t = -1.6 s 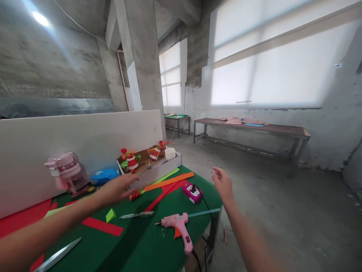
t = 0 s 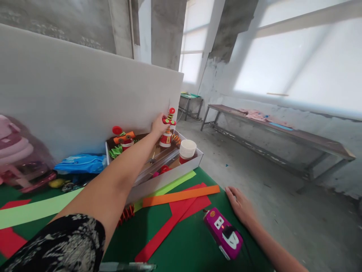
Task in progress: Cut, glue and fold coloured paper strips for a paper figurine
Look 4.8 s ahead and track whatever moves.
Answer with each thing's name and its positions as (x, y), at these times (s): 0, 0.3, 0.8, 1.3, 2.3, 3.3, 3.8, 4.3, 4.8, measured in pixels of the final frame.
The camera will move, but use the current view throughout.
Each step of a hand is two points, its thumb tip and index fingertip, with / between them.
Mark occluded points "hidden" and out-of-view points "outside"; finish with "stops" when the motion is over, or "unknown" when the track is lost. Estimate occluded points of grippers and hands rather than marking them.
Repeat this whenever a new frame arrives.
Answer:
red paper-cup figurine with orange accordion arms: (167, 130) (166, 133) (166, 134) (166, 134) (165, 135) (161, 153) stops
white cardboard box: (160, 165) (160, 165) (160, 165) (160, 165) (160, 165) (160, 165) (151, 166) (131, 173) (121, 178)
left hand: (171, 122)/(168, 118) (170, 124)/(167, 121) (167, 125)/(164, 120) (170, 153)/(169, 150) (168, 129)/(166, 125) (118, 164)/(117, 162) (118, 178)/(113, 177) (77, 194)/(81, 194) (47, 212)/(54, 209)
right hand: (226, 189)/(223, 192) (226, 189)/(222, 193) (225, 190)/(222, 193) (223, 192)/(221, 195) (223, 191)/(221, 195) (209, 160)/(208, 156) unknown

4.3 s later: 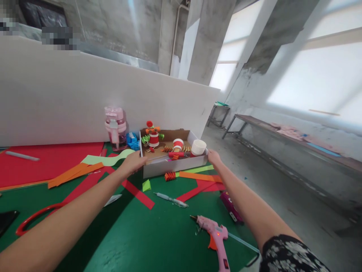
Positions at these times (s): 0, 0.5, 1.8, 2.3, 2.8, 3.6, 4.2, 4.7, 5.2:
red paper-cup figurine with orange accordion arms: (178, 148) (178, 148) (164, 150) (167, 150) (160, 137) (164, 134) (163, 132) (167, 132) (169, 132)
white cardboard box: (172, 155) (165, 157) (160, 157) stops
left hand: (147, 157)/(146, 159) (136, 161)/(136, 162) unknown

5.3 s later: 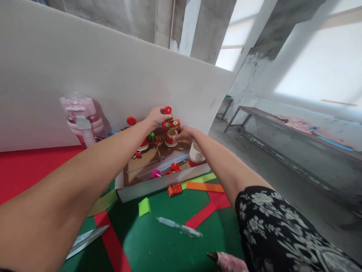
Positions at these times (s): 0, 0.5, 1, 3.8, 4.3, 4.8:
right hand: (173, 141)/(171, 136) (175, 124)/(176, 116) (176, 125)/(177, 121) outside outside outside

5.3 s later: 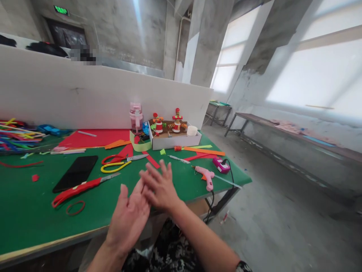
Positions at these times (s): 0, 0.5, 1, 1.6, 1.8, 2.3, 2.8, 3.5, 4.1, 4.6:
orange-red folded paper spring: (178, 148) (178, 148) (178, 148) (173, 148) (169, 150) (155, 157) (149, 159) (147, 154) (150, 158) (150, 155)
left hand: (127, 183)/(157, 173) (135, 150)/(140, 143) (139, 158)/(146, 155) (140, 159)/(147, 157) (141, 160)/(148, 159) (143, 153)/(147, 151) (145, 155)/(145, 154) (138, 147)/(142, 148) (148, 159)/(151, 159) (144, 152)/(144, 150)
right hand: (139, 195)/(140, 173) (128, 187)/(125, 174) unknown

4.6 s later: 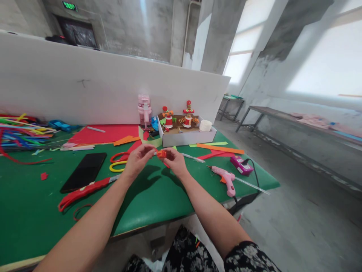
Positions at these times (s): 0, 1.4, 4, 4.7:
left hand: (155, 151)/(155, 148) (159, 155)/(156, 149) (115, 237)/(120, 239) (171, 157)/(168, 154)
right hand: (159, 158)/(160, 152) (161, 156)/(161, 150) (180, 144)/(176, 152) (193, 146)/(190, 146)

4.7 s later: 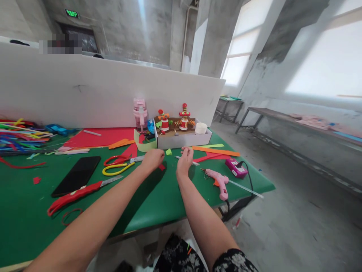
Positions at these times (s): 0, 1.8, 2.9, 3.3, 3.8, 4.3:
translucent pen: (192, 162) (168, 151) (149, 162) stops
left hand: (166, 160)/(163, 157) (168, 154)/(164, 153) (155, 168)/(153, 167) stops
right hand: (187, 149)/(184, 149) (174, 150)/(170, 147) (186, 161)/(182, 159) (192, 169)/(188, 167) (194, 164)/(188, 160) (194, 171)/(192, 172)

